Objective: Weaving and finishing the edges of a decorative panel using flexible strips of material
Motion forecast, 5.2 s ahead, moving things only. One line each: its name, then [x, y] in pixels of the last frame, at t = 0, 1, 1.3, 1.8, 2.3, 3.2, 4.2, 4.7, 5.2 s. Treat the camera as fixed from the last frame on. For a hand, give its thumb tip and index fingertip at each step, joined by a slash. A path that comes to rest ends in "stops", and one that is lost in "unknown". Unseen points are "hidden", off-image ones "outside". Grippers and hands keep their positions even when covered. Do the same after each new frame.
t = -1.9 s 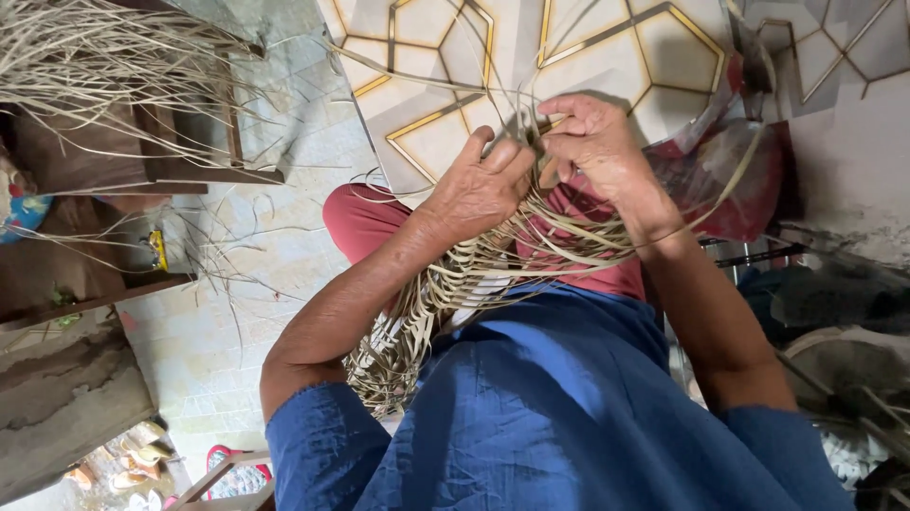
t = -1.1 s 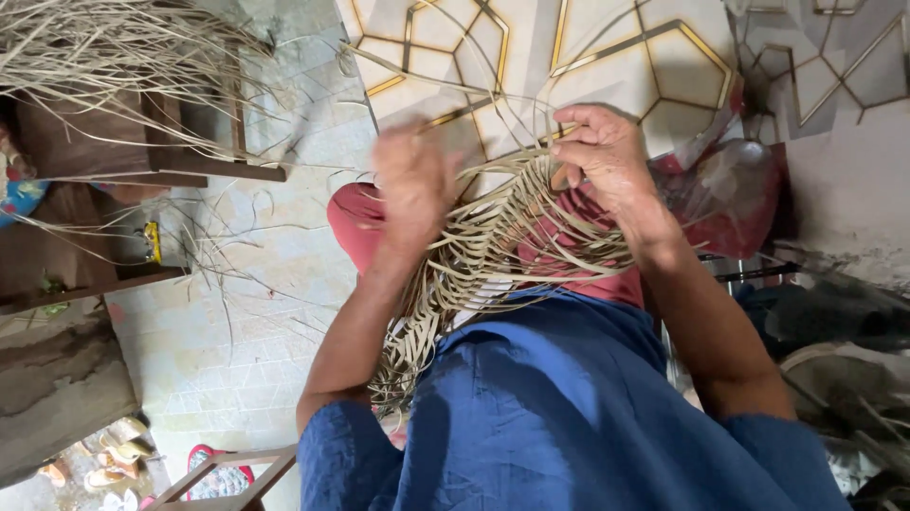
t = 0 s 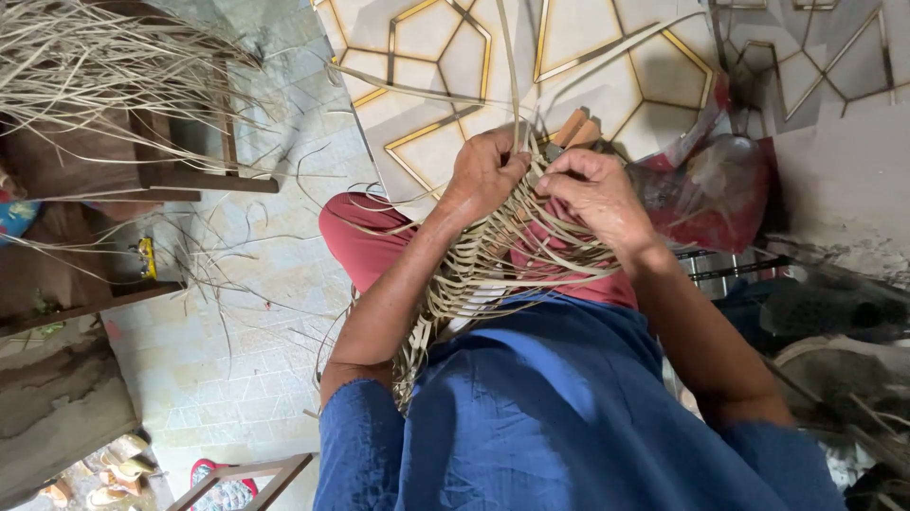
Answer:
left hand: [527, 158]/[513, 170] [525, 161]/[511, 175] [526, 162]/[527, 166] [513, 170]/[505, 177] [517, 161]/[503, 179] [511, 173]/[510, 180] [506, 168]/[506, 178] [510, 163]/[511, 170] [516, 161]/[517, 164]
right hand: [538, 185]/[542, 182] [607, 34]/[616, 65] [546, 151]/[542, 116] [533, 162]/[543, 143] [531, 162]/[544, 151] [529, 158]/[531, 147] [515, 149]/[517, 138] [543, 168]/[539, 169] [529, 186]/[527, 178]

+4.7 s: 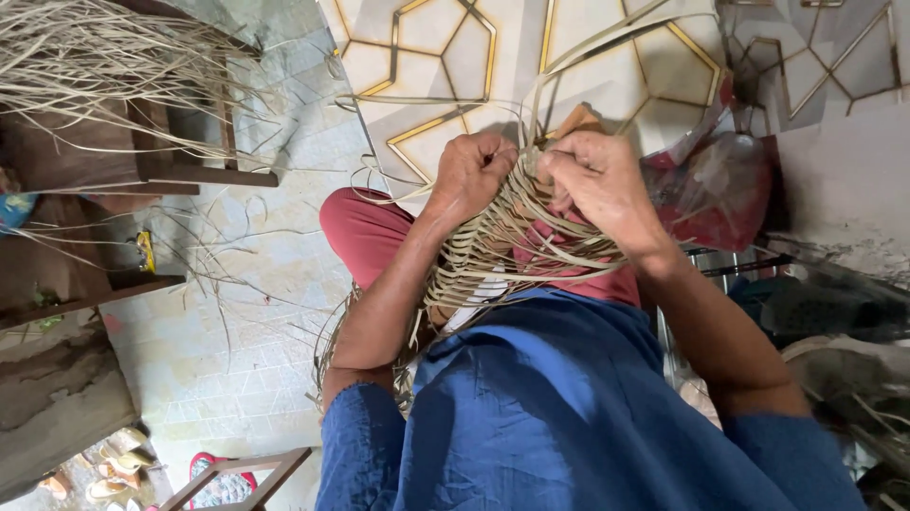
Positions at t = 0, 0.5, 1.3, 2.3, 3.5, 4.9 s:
left hand: [510, 159]/[510, 165] [516, 157]/[516, 159] [518, 156]/[511, 166] [532, 161]/[509, 168] [534, 140]/[528, 159] [534, 128]/[528, 139]
right hand: [543, 164]/[539, 164] [529, 182]/[527, 174] [534, 142]/[527, 128] [534, 181]/[533, 172] [855, 134]/outside [542, 160]/[546, 144]

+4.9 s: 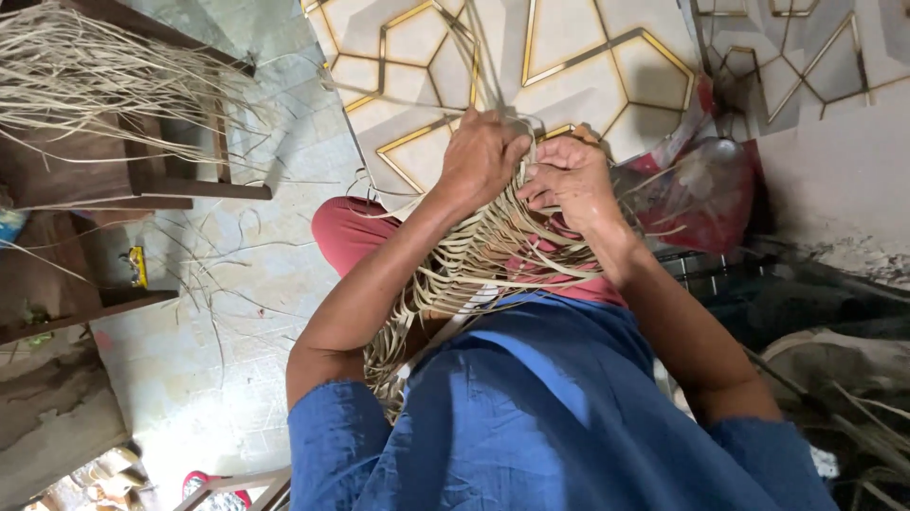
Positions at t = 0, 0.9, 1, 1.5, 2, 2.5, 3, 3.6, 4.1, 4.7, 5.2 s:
left hand: [523, 140]/[518, 151] [556, 140]/[549, 155] [532, 153]/[523, 168] [511, 160]/[500, 158] [533, 178]/[527, 171] [519, 184]/[511, 190] [358, 125]/[364, 121] [525, 147]/[491, 174] [524, 168]/[526, 170] [518, 166]/[523, 165] [518, 169]/[522, 173]
right hand: [531, 170]/[535, 155] [528, 168]/[536, 163] [528, 168]/[533, 161] [535, 171]/[530, 162] [535, 156]/[533, 157] [540, 163]/[538, 156] [543, 161]/[546, 161] [535, 157]/[539, 158] [549, 155]/[553, 153] [523, 184]/[524, 189] [543, 141]/[534, 134]

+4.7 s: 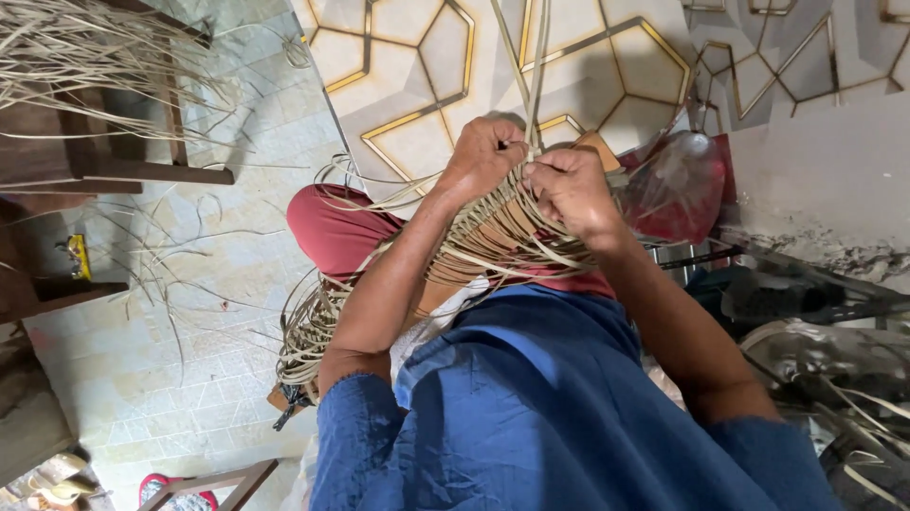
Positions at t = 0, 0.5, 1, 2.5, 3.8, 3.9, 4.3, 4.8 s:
woven straw panel on wooden clamp: [476, 246] [476, 245] [481, 233] [485, 234] stops
left hand: [524, 148]/[528, 147] [525, 150]/[529, 154] [524, 134]/[514, 143] [513, 138]/[499, 153] [516, 133]/[512, 139] [518, 133]/[512, 135] [499, 119]/[498, 125] [530, 117]/[520, 139]
right hand: [530, 166]/[530, 171] [554, 121]/[546, 113] outside/[740, 2] [558, 110]/[563, 80] [530, 130]/[520, 116] [528, 126]/[526, 117] [527, 122]/[525, 112] [525, 125]/[533, 115]

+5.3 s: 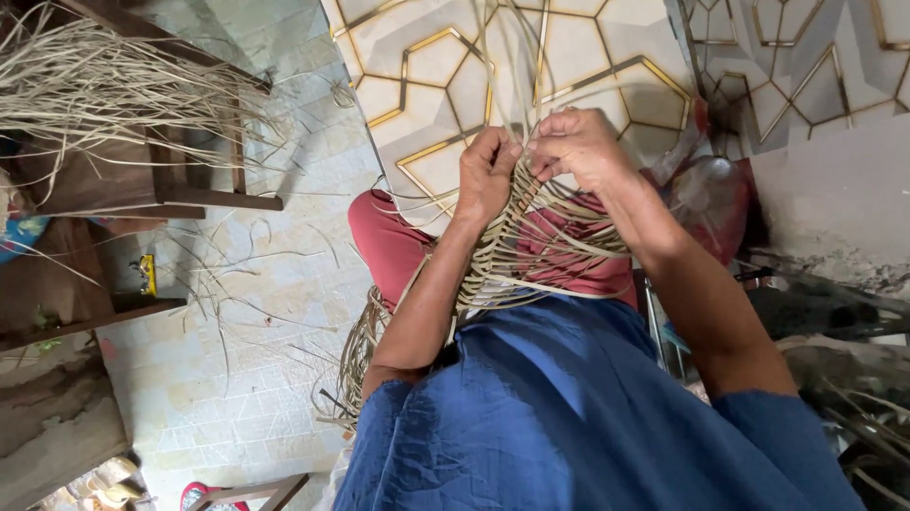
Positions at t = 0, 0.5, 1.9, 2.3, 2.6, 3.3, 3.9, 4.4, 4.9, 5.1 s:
woven straw panel on wooden clamp: [492, 246] [491, 246] [492, 245] [493, 241] [492, 242] [479, 252] [477, 254] stops
left hand: [518, 148]/[518, 150] [523, 150]/[519, 145] [510, 133]/[509, 127] [521, 131]/[522, 127] [424, 110]/[428, 113] [504, 171]/[508, 176] [499, 169]/[501, 175] [504, 173]/[505, 171] [512, 192]/[507, 189] [506, 191]/[500, 191]
right hand: [532, 143]/[540, 136] [530, 147]/[537, 136] [663, 27]/[660, 28] [537, 133]/[542, 129] [532, 133]/[536, 133] [523, 179]/[529, 185] [513, 203]/[523, 187] [517, 194]/[528, 193] [514, 193]/[522, 189] [515, 193]/[521, 192]

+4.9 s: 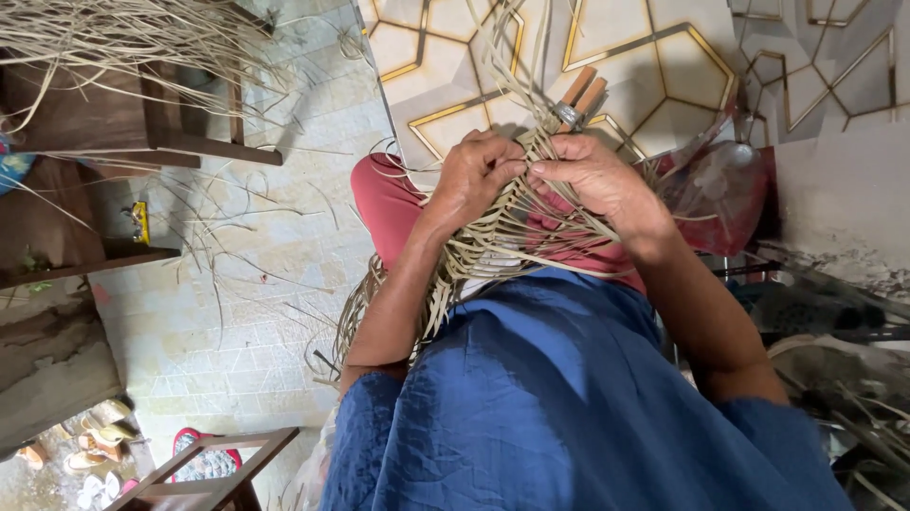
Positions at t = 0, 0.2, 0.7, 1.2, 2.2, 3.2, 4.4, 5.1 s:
woven straw panel on wooden clamp: [481, 238] [483, 237] [483, 241] [488, 251] [494, 251] [496, 245] [493, 234] [493, 233]
left hand: [527, 167]/[521, 163] [520, 164]/[513, 164] [500, 190]/[500, 187] [513, 207]/[506, 186] [528, 210]/[501, 171] [503, 195]/[512, 187] [517, 142]/[536, 124] [518, 142]/[543, 134]
right hand: [527, 168]/[536, 164] [528, 167]/[534, 167] [547, 180]/[550, 176] [578, 197]/[575, 191] [565, 187]/[557, 178] [549, 166]/[568, 176] [549, 162]/[566, 174] [553, 169]/[562, 174]

